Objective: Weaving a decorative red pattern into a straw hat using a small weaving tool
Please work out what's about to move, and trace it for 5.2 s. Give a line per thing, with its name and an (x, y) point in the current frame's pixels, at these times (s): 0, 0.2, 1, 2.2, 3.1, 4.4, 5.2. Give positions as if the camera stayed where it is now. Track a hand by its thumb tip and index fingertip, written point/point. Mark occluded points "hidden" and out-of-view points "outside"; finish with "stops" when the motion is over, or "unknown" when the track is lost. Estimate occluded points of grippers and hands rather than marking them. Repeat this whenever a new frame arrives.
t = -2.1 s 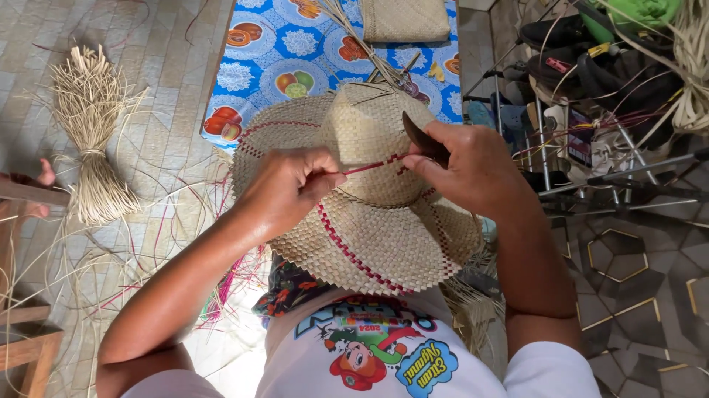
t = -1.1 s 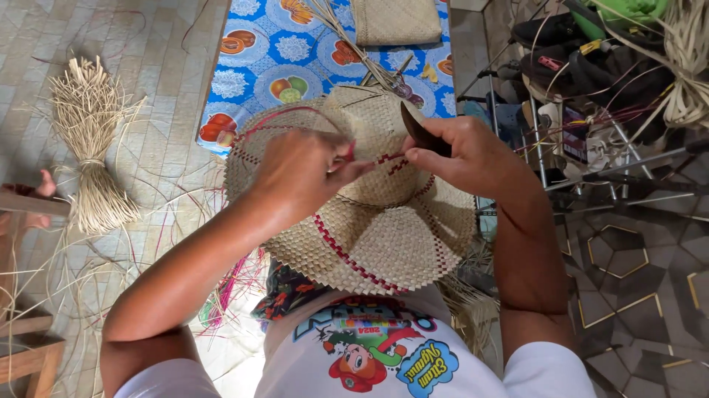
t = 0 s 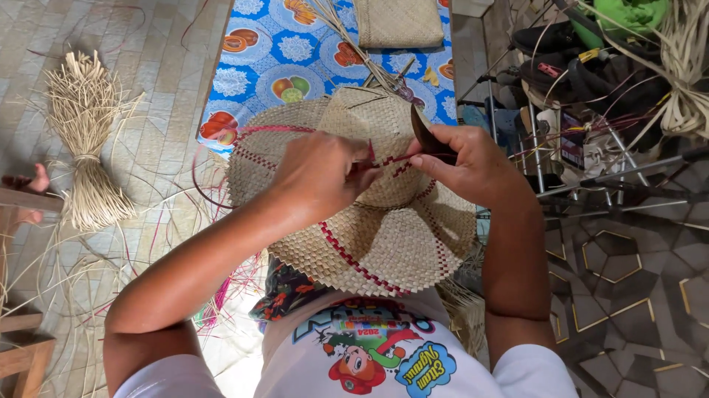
dark pointed weaving tool: (429, 135) (433, 135) (432, 135) (447, 168) (397, 182) (473, 207) (662, 82)
thin red straw strip: (368, 161) (362, 163) (366, 159) (359, 165) (369, 170) (405, 152) (475, 107)
left hand: (368, 170)/(364, 171) (355, 175)/(363, 175) (372, 163)/(365, 172) (356, 179)/(356, 183) (371, 173)/(369, 173) (384, 178)/(388, 169) (348, 138)/(346, 133)
right hand: (415, 157)/(408, 153) (418, 153)/(413, 154) (424, 153)/(415, 156) (453, 176)/(434, 154) (424, 208)/(401, 172) (474, 149)/(448, 112) (592, 87)/(612, 90)

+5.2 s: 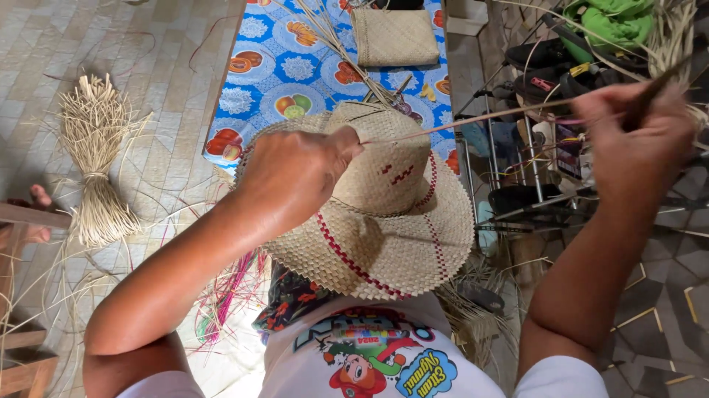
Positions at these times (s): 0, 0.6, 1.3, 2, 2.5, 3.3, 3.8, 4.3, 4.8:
dark pointed weaving tool: (651, 93) (494, 167) (493, 187) (501, 188) (501, 153) (503, 160) (492, 150) (479, 167) (440, 156)
thin red straw strip: (471, 119) (415, 167) (443, 169) (444, 173) (449, 158) (443, 165) (441, 159) (427, 175) (391, 174)
left hand: (349, 151)/(348, 146) (379, 177)/(373, 174) (373, 181)/(385, 181) (374, 181)/(383, 181) (374, 182)/(381, 182) (374, 182)/(380, 181) (375, 183)/(377, 183) (377, 184)/(374, 186) (384, 186)/(366, 178)
right hand: (585, 99)/(604, 102) (440, 163)/(448, 166) (454, 165)/(466, 178) (454, 169)/(464, 180) (459, 146)/(469, 157) (447, 167)/(459, 180) (447, 161)/(462, 169) (434, 173)/(447, 191) (404, 172)/(416, 171)

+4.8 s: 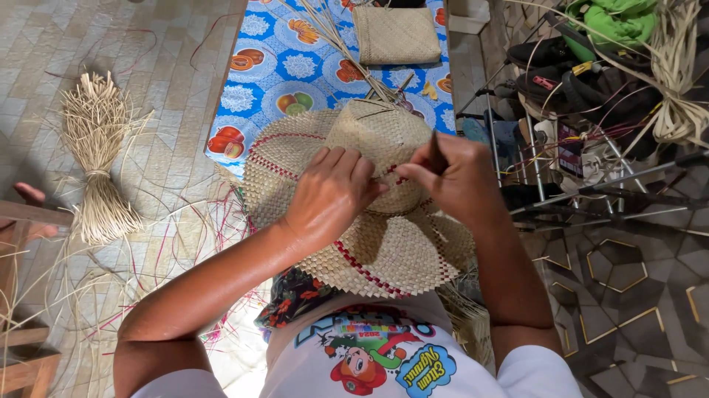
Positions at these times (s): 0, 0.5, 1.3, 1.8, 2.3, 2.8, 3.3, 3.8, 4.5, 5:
thin red straw strip: (388, 172) (376, 171) (357, 180) (270, 214) (353, 180) (343, 189) (296, 204) (364, 177) (322, 197) (365, 174)
left hand: (381, 184)/(362, 176) (360, 177)/(347, 191) (338, 186)/(344, 189) (167, 255)/(178, 255) (345, 173)/(334, 176) (327, 198)/(328, 202) (258, 223)/(248, 215) (363, 191)/(346, 184) (283, 210)/(290, 218) (366, 179)/(360, 180)
right hand: (400, 171)/(413, 170) (413, 154)/(410, 159) (407, 161)/(414, 164) (414, 166)/(418, 162) (399, 169)/(414, 168) (409, 164)/(412, 167) (396, 181)/(416, 171) (408, 167)/(410, 170) (410, 161)/(413, 167) (412, 159)/(410, 167)

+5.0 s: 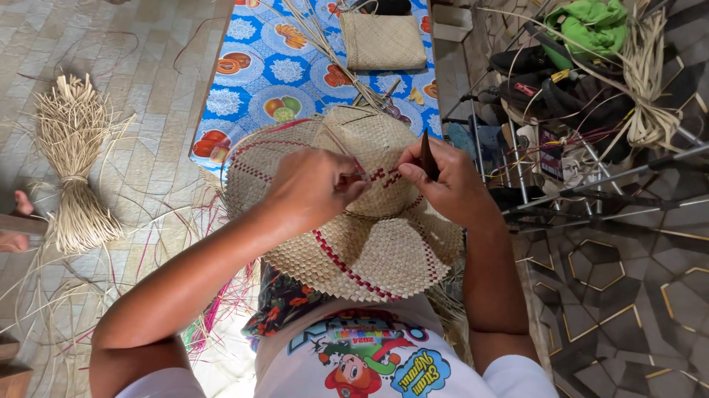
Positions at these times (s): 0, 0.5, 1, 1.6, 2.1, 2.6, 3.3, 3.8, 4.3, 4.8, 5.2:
dark pointed weaving tool: (428, 157) (426, 157) (428, 157) (428, 157) (427, 157) (422, 156) (390, 189) (391, 189) (447, 212) (438, 204) (477, 188)
thin red straw strip: (359, 177) (349, 181) (340, 186) (340, 186) (340, 186) (338, 186) (368, 177) (383, 178) (415, 200) (406, 176) (424, 170)
left hand: (360, 181)/(354, 182) (343, 192)/(346, 199) (330, 195)/(329, 199) (329, 197)/(325, 201) (330, 198)/(326, 201) (337, 194)/(335, 196) (365, 190)/(361, 188) (370, 182)/(369, 186) (389, 207)/(396, 193) (403, 186)/(385, 203) (401, 168)/(391, 193)
right hand: (404, 161)/(402, 168) (398, 167)/(402, 170) (401, 162)/(403, 169) (403, 161)/(405, 167) (403, 162)/(404, 168) (433, 167)/(412, 172) (419, 214)/(394, 186) (419, 216)/(398, 185) (422, 217)/(395, 184) (420, 176)/(413, 156) (444, 160)/(441, 167)

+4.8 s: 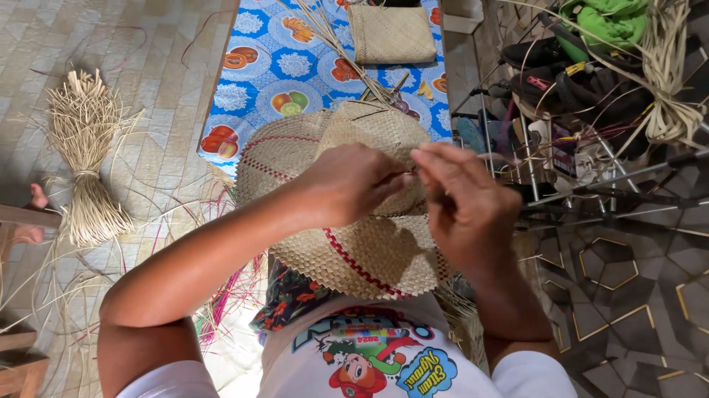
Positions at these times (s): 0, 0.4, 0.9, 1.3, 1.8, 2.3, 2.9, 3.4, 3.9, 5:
dark pointed weaving tool: (445, 201) (486, 184) (488, 186) (473, 203) (487, 129) (483, 175) (480, 149) (472, 165) (424, 166) (433, 160)
thin red straw strip: (412, 171) (431, 165) (439, 173) (435, 178) (439, 152) (434, 176) (434, 163) (419, 176) (387, 179) (352, 186)
left hand: (409, 181)/(390, 199) (407, 163)/(396, 188) (370, 188)/(379, 185) (367, 189)/(381, 184) (370, 187)/(382, 178) (365, 188)/(373, 182) (367, 187)/(367, 184) (371, 187)/(363, 190) (371, 185)/(355, 184) (334, 192)/(339, 196)
right hand: (427, 171)/(420, 150) (452, 154)/(449, 162) (450, 168)/(462, 180) (446, 178)/(459, 194) (448, 148)/(460, 153) (437, 180)/(452, 191) (443, 165)/(455, 177) (432, 175)/(445, 186) (401, 173)/(414, 172) (408, 167)/(417, 169)

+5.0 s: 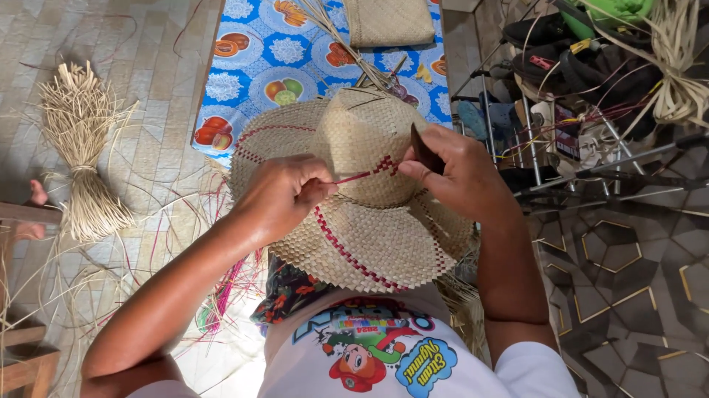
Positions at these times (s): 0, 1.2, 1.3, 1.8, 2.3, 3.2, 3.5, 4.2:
thin red straw strip: (343, 180) (356, 175) (356, 174) (284, 205) (339, 175) (305, 200) (353, 171) (346, 174)
left hand: (325, 188)/(330, 192) (347, 183)/(342, 176) (346, 181)/(344, 179) (231, 226)/(231, 224) (331, 181)/(333, 185) (273, 217)/(280, 209) (349, 182)/(346, 183) (341, 185)/(339, 193)

